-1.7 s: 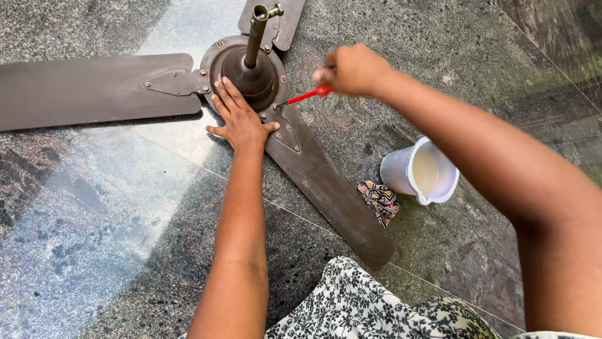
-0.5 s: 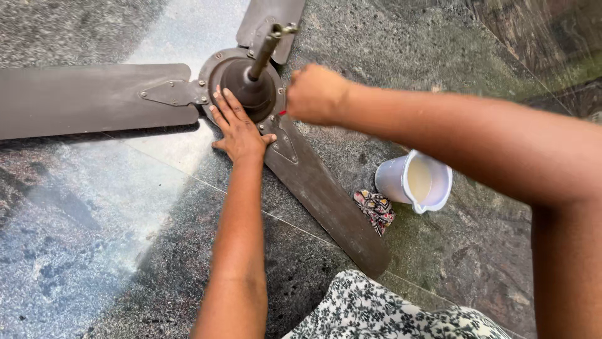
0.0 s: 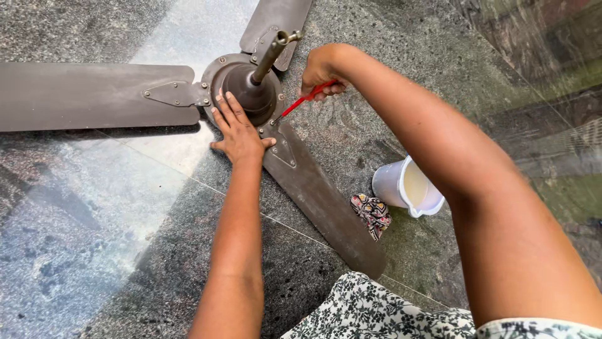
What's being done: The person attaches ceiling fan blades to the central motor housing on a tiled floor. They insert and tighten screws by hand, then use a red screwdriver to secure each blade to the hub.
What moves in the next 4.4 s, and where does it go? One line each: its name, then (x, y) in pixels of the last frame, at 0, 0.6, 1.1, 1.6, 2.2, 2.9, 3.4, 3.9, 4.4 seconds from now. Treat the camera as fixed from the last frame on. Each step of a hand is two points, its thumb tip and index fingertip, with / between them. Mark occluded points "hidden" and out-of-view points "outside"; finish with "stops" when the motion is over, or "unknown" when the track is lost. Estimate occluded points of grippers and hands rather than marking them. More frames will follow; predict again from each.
red screwdriver: (303, 99) (303, 114) (310, 124) (314, 112) (315, 118) (315, 116) (315, 118) (310, 114) (309, 117)
right hand: (303, 97)/(312, 101) (309, 110)/(316, 108) (318, 130)/(325, 112) (326, 117)/(330, 113) (332, 121)/(330, 114) (332, 120)/(331, 112) (330, 123)/(330, 115) (325, 114)/(329, 110) (317, 117)/(330, 110)

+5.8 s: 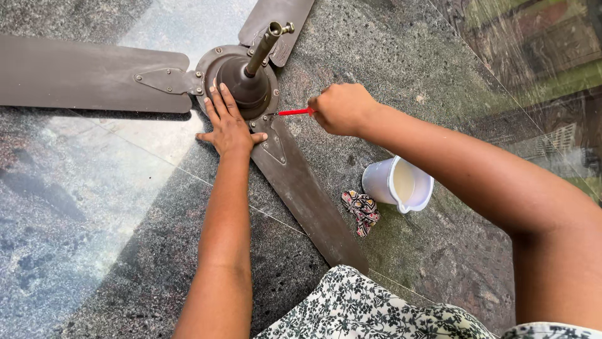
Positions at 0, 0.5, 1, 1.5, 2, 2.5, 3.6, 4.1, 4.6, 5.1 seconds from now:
red screwdriver: (302, 111) (304, 119) (304, 119) (289, 111) (299, 126) (288, 127) (281, 109) (288, 105) (285, 110) (287, 113)
right hand: (318, 117)/(318, 113) (318, 123)/(321, 118) (318, 124)/(320, 121) (306, 106)/(316, 113) (315, 134)/(312, 126) (300, 130)/(306, 130) (288, 102)/(300, 108) (311, 105)/(304, 89) (294, 116)/(292, 90) (291, 102)/(311, 106)

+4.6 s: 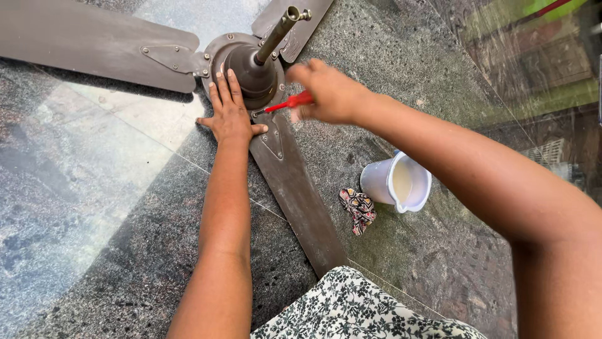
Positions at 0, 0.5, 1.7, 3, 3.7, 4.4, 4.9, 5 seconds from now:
red screwdriver: (289, 104) (290, 107) (287, 109) (271, 113) (275, 108) (290, 120) (279, 104) (276, 103)
left hand: (267, 132)/(229, 69) (269, 134)/(230, 73) (268, 135)/(229, 74) (269, 136)/(231, 77) (268, 134)/(230, 74) (267, 131)/(229, 72) (254, 118)/(224, 73) (228, 103)/(189, 51)
right hand: (298, 111)/(298, 84) (296, 96)/(314, 103) (302, 108)/(318, 108) (294, 122)/(300, 121) (289, 103)/(300, 96) (299, 126)/(316, 122) (292, 111)/(309, 113) (288, 111)/(305, 112)

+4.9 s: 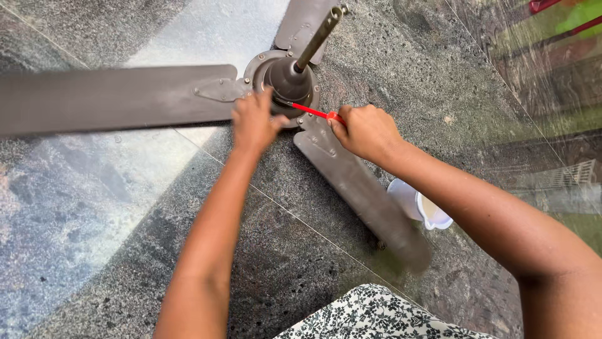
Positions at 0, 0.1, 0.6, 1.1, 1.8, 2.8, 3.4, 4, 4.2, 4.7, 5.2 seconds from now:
red screwdriver: (318, 113) (315, 112) (293, 90) (278, 80) (279, 80) (264, 56) (256, 63) (263, 74) (266, 69) (270, 80) (275, 76)
left hand: (288, 124)/(262, 80) (264, 109)/(232, 57) (247, 109)/(235, 64) (249, 111)/(238, 63) (248, 110)/(238, 59) (248, 110)/(239, 62) (248, 109)/(238, 62) (249, 110)/(240, 63) (246, 109)/(237, 61) stops
right hand: (331, 121)/(346, 124) (327, 121)/(343, 122) (305, 100)/(317, 96) (301, 84)/(302, 79) (309, 82)/(306, 78) (284, 49)/(277, 34) (248, 46)/(271, 34) (276, 60)/(283, 53) (279, 56)/(281, 45) (288, 79)/(299, 76) (301, 72)/(303, 70)

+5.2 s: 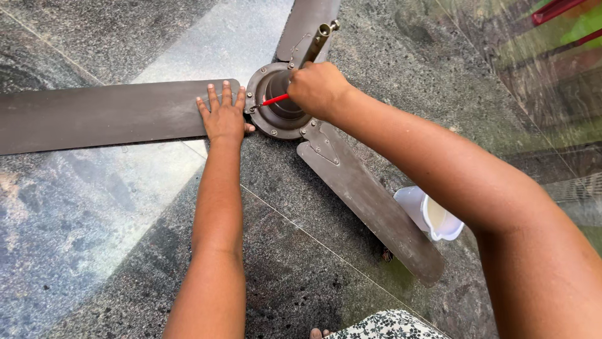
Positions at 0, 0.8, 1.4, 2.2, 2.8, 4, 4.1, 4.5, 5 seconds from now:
red screwdriver: (278, 99) (289, 101) (282, 99) (279, 96) (271, 92) (265, 81) stops
right hand: (303, 93)/(305, 91) (307, 101)/(308, 96) (298, 96)/(298, 93) (296, 95)/(297, 93) (287, 82)/(287, 79) (291, 74)/(288, 72) (292, 70)/(291, 70) (296, 71)/(294, 73) (298, 74)/(295, 74)

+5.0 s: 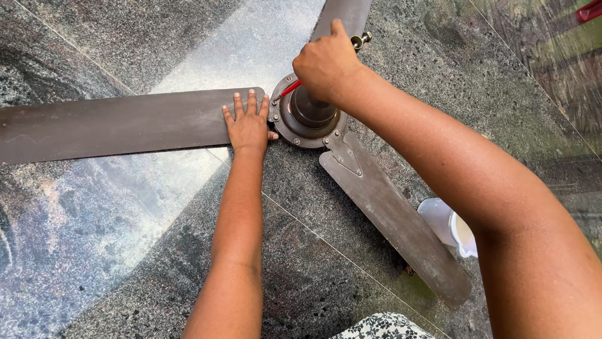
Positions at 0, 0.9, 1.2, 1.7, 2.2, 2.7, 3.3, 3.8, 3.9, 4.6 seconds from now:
red screwdriver: (293, 87) (291, 75) (283, 86) (288, 86) (276, 92) (282, 94) (296, 91) (400, 114) (390, 114) (381, 121)
left hand: (278, 138)/(267, 94) (277, 138)/(266, 94) (276, 138)/(266, 94) (275, 139)/(265, 94) (274, 137)/(263, 93) (275, 137)/(266, 92) (275, 134)/(266, 92) (308, 129)/(287, 75) (335, 112)/(310, 67) (318, 117)/(318, 108)
right hand: (321, 80)/(318, 80) (291, 60)/(297, 71) (298, 73)/(293, 53) (308, 71)/(298, 71) (292, 75)/(285, 67) (300, 78)/(293, 75) (297, 91)/(299, 79) (403, 137)/(408, 127) (396, 132)/(403, 119) (389, 136)/(393, 128)

